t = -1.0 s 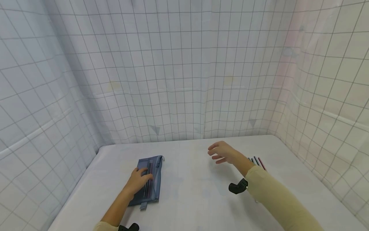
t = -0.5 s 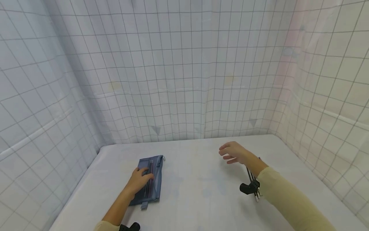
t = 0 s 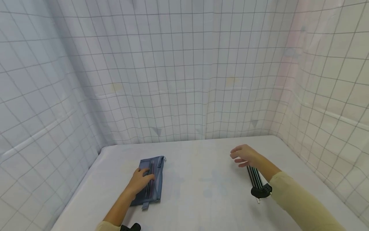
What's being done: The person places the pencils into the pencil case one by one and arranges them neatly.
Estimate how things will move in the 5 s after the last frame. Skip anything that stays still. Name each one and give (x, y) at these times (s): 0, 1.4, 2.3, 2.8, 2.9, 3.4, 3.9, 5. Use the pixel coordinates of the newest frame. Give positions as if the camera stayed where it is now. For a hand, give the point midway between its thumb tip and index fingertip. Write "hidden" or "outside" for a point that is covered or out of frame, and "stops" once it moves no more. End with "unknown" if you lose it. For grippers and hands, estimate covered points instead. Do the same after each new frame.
dark pencil with white tip: (251, 179) (251, 180) (250, 178) (244, 176) (242, 176) (229, 175) (215, 176) (184, 176)
right hand: (225, 155) (240, 169) (239, 163) (233, 160) (231, 159) (219, 159) (205, 159) (174, 161)

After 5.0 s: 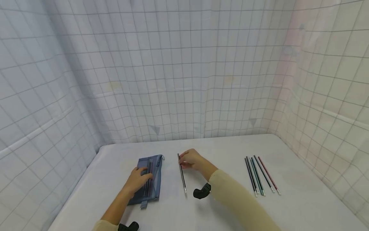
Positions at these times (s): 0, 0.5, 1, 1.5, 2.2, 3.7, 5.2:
dark pencil with white tip: (182, 175) (169, 176) (161, 179) (157, 176) hidden hidden hidden
right hand: (173, 160) (161, 162) (155, 164) (152, 163) (147, 169) (176, 156) (212, 154)

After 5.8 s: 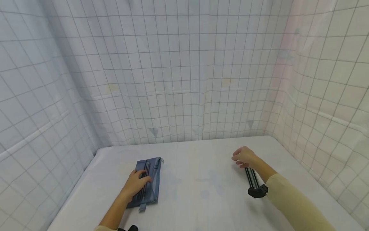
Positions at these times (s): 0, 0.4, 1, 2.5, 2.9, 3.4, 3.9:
dark pencil with white tip: (249, 178) (249, 178) (248, 178) (236, 171) (232, 171) (225, 171) (218, 172)
right hand: (227, 156) (235, 159) (238, 162) (224, 153) (221, 153) (214, 153) (207, 154)

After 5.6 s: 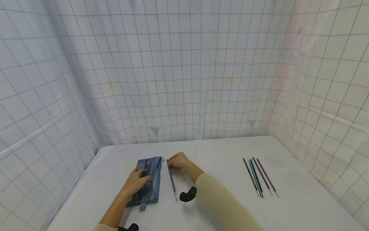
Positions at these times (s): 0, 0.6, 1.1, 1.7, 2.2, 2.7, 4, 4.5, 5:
dark pencil with white tip: (172, 180) (162, 181) (155, 177) hidden hidden hidden hidden hidden hidden
right hand: (162, 163) (155, 163) (153, 162) (150, 162) (154, 163) (165, 159) (203, 161) (222, 162) (237, 165)

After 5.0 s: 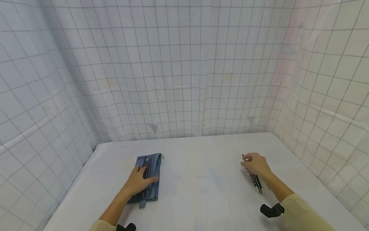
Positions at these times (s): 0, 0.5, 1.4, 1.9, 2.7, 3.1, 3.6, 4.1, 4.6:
black pencil with white tip: (252, 178) (250, 173) (250, 169) (238, 168) (226, 168) (218, 169) (209, 170) (201, 172) (189, 173)
right hand: (236, 161) (243, 168) (241, 161) (230, 160) (218, 160) (210, 161) (201, 163) (194, 165) (183, 166)

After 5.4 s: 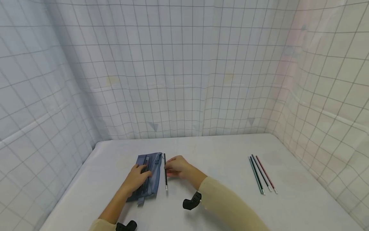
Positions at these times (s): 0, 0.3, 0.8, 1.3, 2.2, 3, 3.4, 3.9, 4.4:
black pencil with white tip: (165, 173) (163, 173) (160, 174) (153, 175) hidden hidden hidden hidden hidden
right hand: (159, 165) (157, 166) (153, 165) (147, 164) (149, 163) (163, 161) (174, 156) (187, 155) (202, 153)

